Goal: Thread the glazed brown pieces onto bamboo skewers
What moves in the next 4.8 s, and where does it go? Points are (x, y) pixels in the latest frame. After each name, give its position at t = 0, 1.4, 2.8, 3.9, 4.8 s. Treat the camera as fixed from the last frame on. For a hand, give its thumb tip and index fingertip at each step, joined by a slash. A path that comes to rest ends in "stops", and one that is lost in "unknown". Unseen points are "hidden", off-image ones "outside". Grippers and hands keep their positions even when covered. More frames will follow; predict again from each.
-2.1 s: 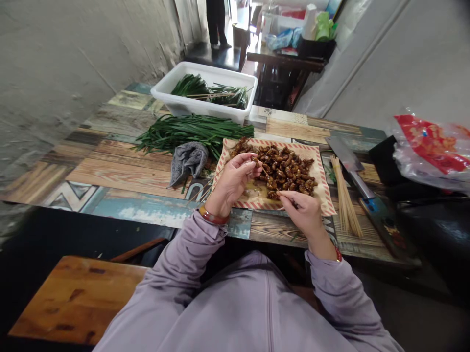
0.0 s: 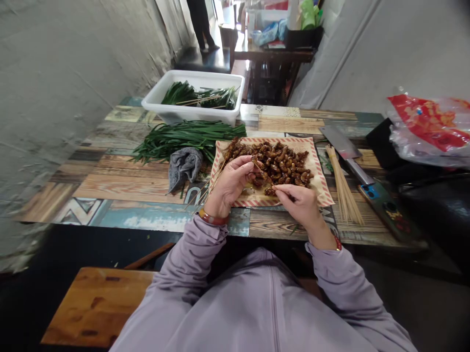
glazed brown piece: (255, 164) (257, 167) (256, 167) (245, 163) (245, 163)
left hand: (254, 165)/(252, 160) (258, 169)/(258, 165) (254, 165)/(253, 162) (244, 159)/(242, 160) (244, 159)/(242, 160)

